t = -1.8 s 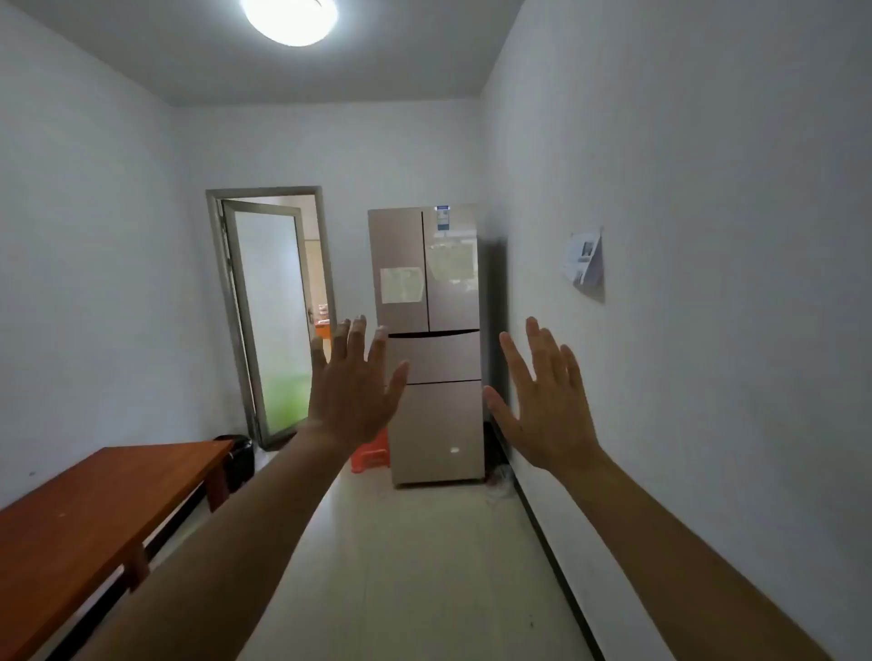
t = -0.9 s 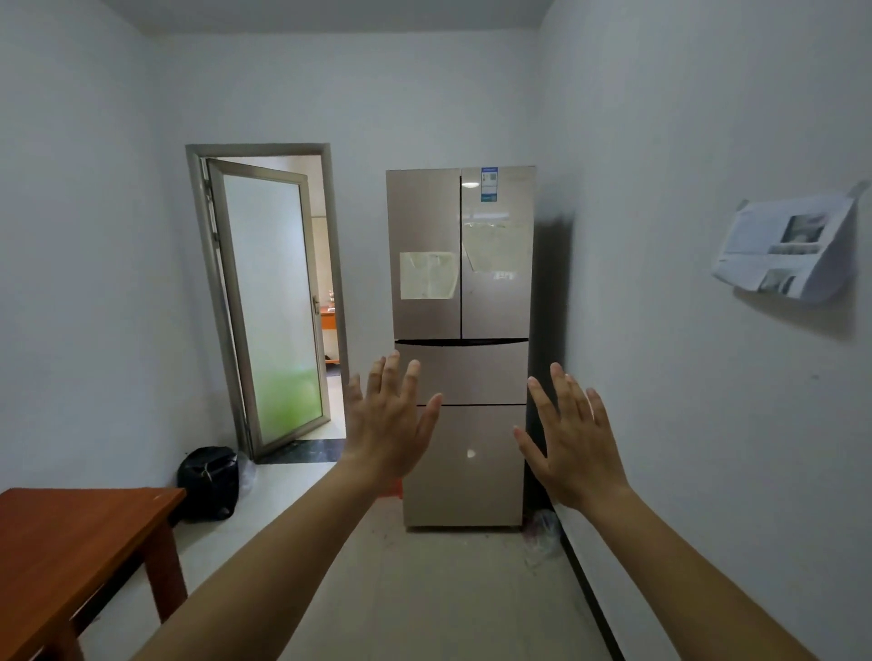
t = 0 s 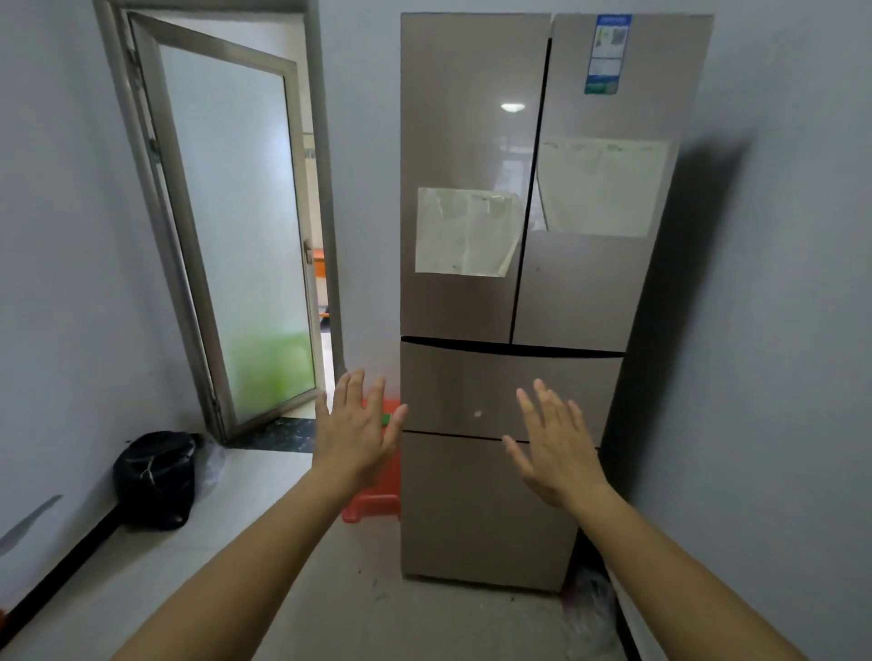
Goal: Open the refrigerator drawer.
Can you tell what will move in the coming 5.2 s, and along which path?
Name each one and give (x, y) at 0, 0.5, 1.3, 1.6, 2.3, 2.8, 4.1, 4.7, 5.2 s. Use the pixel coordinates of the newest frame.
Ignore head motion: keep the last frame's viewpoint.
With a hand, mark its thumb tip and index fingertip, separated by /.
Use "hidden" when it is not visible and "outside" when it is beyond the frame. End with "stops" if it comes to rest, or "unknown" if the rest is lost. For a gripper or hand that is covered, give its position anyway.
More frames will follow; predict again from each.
beige refrigerator compartment door: (504, 395) (504, 395) (508, 400) (512, 404) (518, 401) (585, 478) (686, 477) stops
left hand: (400, 404)/(379, 375) (424, 354)/(408, 342) (414, 339)/(409, 346) (414, 338)/(410, 345) (418, 377)/(420, 396) (544, 418)/(561, 392) (511, 402)/(507, 377) (485, 363)/(484, 367) (479, 365)/(483, 366)
right hand: (505, 433)/(523, 384) (478, 365)/(490, 344) (439, 373)/(457, 353) (437, 368)/(455, 352) (472, 395)/(475, 391) (566, 436)/(594, 431) (568, 405)/(580, 390) (512, 375)/(512, 377) (518, 377)/(521, 370)

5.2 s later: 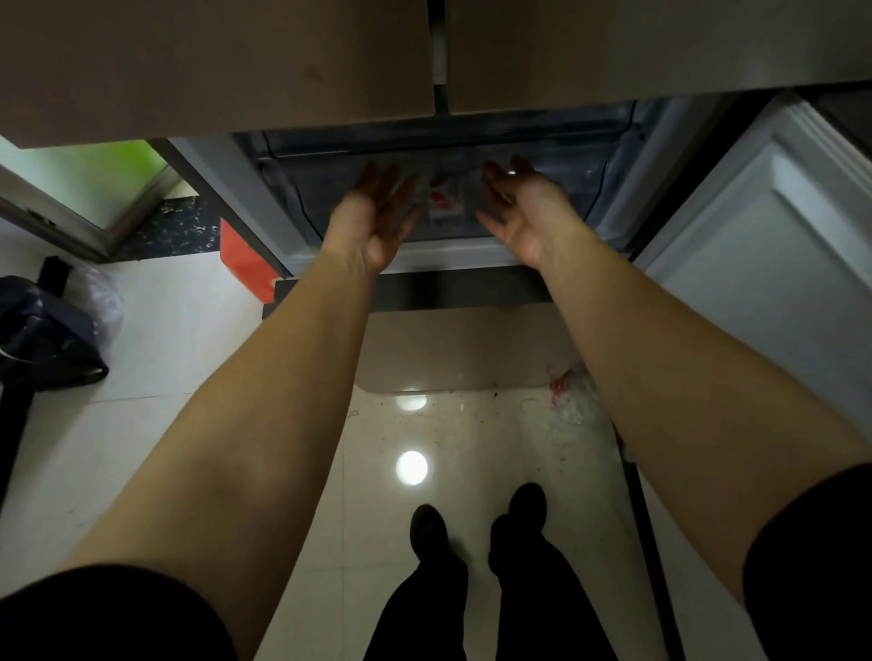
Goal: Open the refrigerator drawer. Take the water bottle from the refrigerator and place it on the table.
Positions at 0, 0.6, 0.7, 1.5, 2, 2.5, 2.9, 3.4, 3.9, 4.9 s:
clear plastic refrigerator drawer: (447, 194) (450, 260) (453, 273) (441, 309) (453, 305) stops
clear water bottle with white cap: hidden (364, 224) (364, 224) (364, 224) (391, 225) (401, 220) (358, 230) (196, 238) hidden hidden
clear water bottle with white cap: hidden (479, 262) (479, 262) (479, 262) (502, 236) (497, 228) (496, 233) (453, 235) outside hidden
left hand: (380, 167)/(394, 166) (366, 254)/(387, 270) (365, 278)/(387, 295) (306, 277)/(333, 314) (382, 208)/(384, 232) (390, 189)/(388, 220) (362, 209)/(311, 216) (272, 226)/(167, 165) outside unknown
right hand: (492, 183)/(502, 153) (520, 244)/(506, 258) (524, 268)/(513, 280) (546, 277)/(547, 319) (494, 257)/(519, 244) (487, 274)/(509, 242) (497, 284)/(522, 232) (444, 267)/(526, 160) (79, 522)/(34, 354) unknown

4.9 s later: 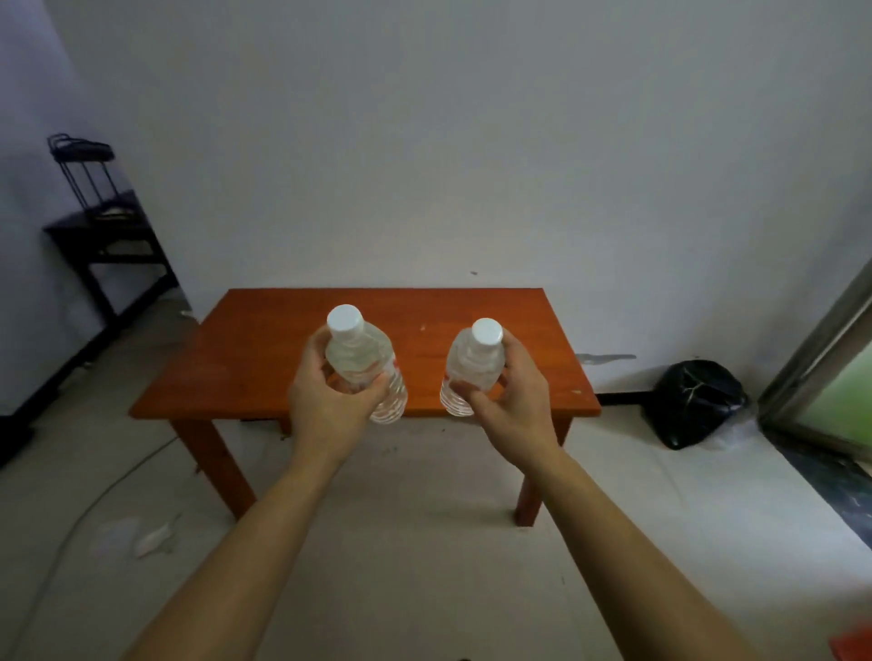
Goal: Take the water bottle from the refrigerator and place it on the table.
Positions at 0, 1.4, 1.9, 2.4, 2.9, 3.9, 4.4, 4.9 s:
clear water bottle with white cap: (367, 365) (297, 249) (310, 256) (309, 261) (309, 261) hidden hidden hidden
clear water bottle with white cap: (473, 368) (328, 254) (330, 259) (328, 262) (328, 262) hidden hidden hidden
left hand: (393, 375)/(345, 324) (304, 255)/(299, 239) (312, 261)/(312, 246) (309, 231)/(307, 214) (411, 184)/(418, 162) outside unknown
right hand: (451, 382)/(486, 328) (320, 258)/(332, 242) (327, 261)/(337, 246) (333, 239)/(346, 220) (451, 207)/(478, 189) unknown

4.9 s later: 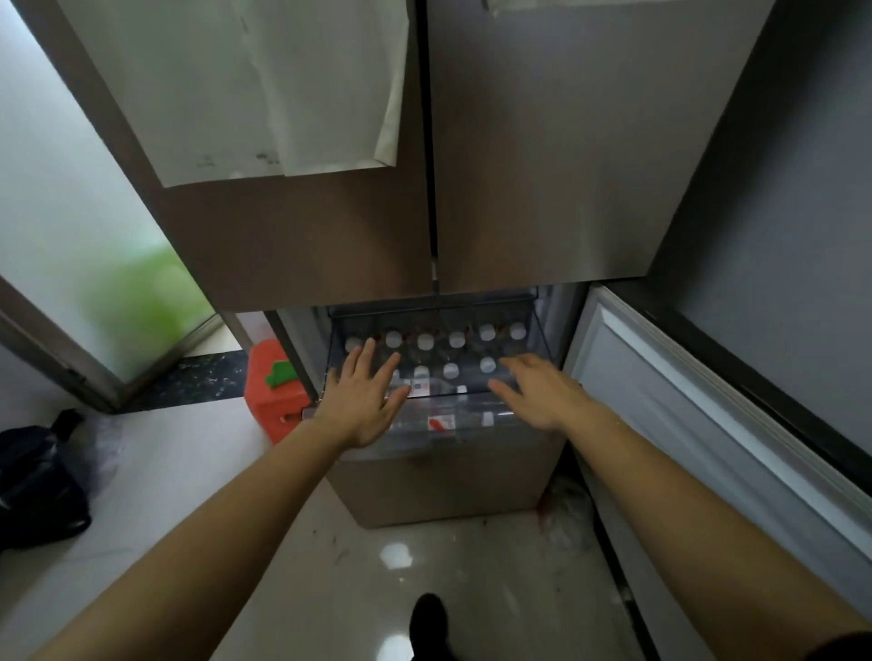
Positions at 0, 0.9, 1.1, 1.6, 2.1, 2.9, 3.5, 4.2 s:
clear water bottle with white cap: (413, 387) (419, 392) (420, 394) (413, 358) (423, 366) (360, 364) outside hidden
clear water bottle with white cap: (436, 423) (433, 412) (433, 406) (476, 351) (510, 358) (436, 335) outside hidden
left hand: (407, 384)/(395, 347) (425, 399)/(426, 370) (429, 402)/(429, 373) (416, 385)/(411, 350) (438, 388)/(420, 352) (401, 370)/(341, 334) outside unknown
right hand: (492, 381)/(503, 356) (458, 426)/(465, 424) (462, 415)/(483, 420) (470, 354)/(485, 344) (495, 384)/(506, 350) (421, 369)/(426, 300) outside unknown

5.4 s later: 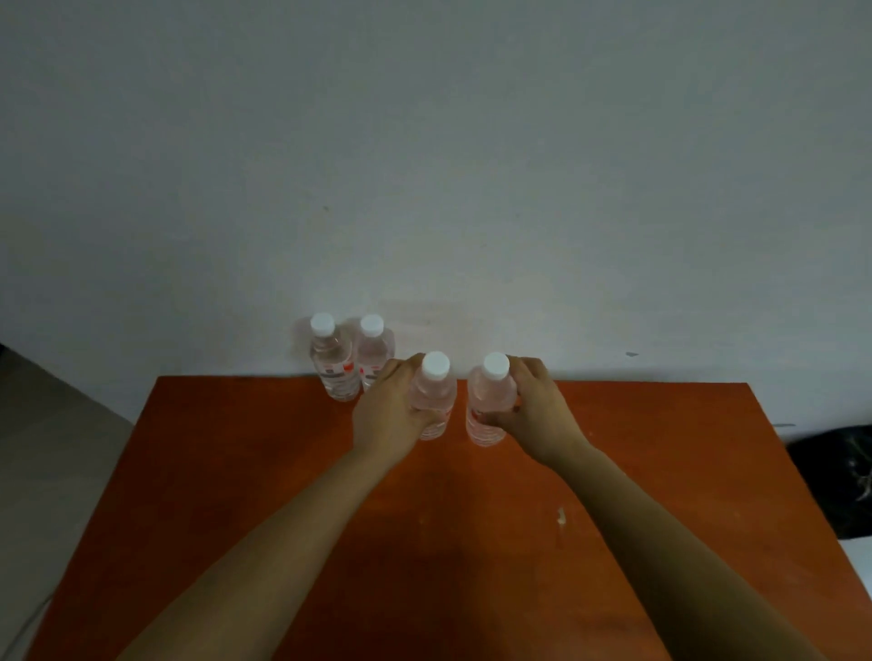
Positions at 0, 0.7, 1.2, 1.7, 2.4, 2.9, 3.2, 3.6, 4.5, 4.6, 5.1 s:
clear water bottle with white cap: (433, 397) (414, 357) stops
clear water bottle with white cap: (490, 399) (451, 356) stops
left hand: (444, 410)/(428, 355) (422, 350)/(410, 324) (423, 330)/(412, 302) (862, 473)/(819, 364) unknown
right hand: (476, 415)/(495, 359) (446, 362)/(457, 320) (492, 338)/(502, 302) outside unknown

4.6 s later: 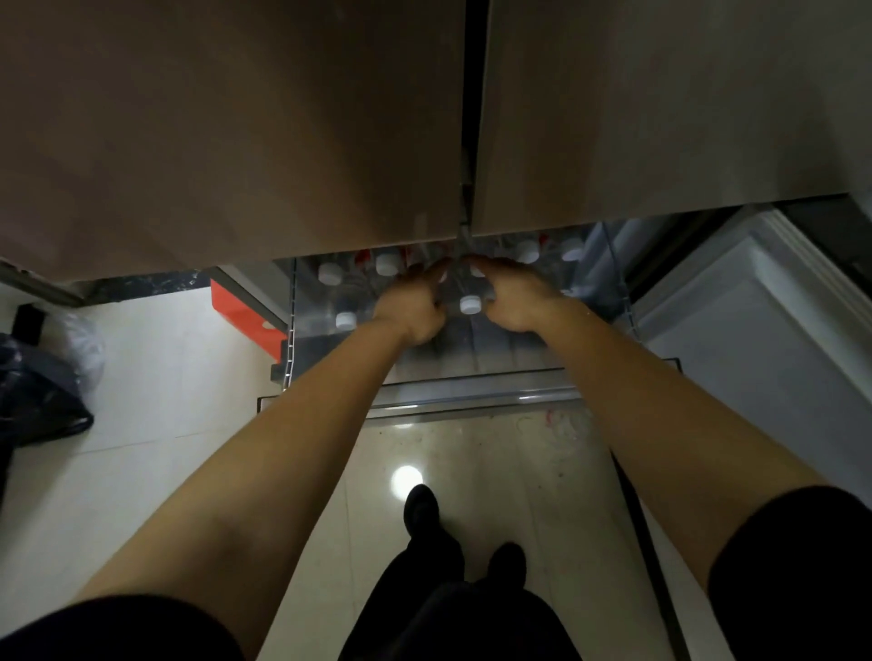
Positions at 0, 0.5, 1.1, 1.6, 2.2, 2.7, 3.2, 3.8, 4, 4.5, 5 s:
clear water bottle with white cap: (432, 259) (432, 269) (429, 306) (426, 330) (419, 324) (176, 489) hidden hidden hidden hidden hidden
clear water bottle with white cap: (481, 252) (481, 258) (511, 297) (511, 334) (507, 322) (347, 392) outside hidden hidden hidden hidden
left hand: (442, 303)/(449, 255) (436, 341)/(446, 289) (441, 329)/(420, 299) (444, 322)/(411, 286) (444, 345)/(407, 289) (251, 499)/(81, 466) unknown
right hand: (477, 302)/(464, 259) (486, 314)/(469, 292) (500, 291)/(521, 259) (486, 349)/(518, 300) (484, 356)/(513, 296) (334, 455)/(308, 353) unknown

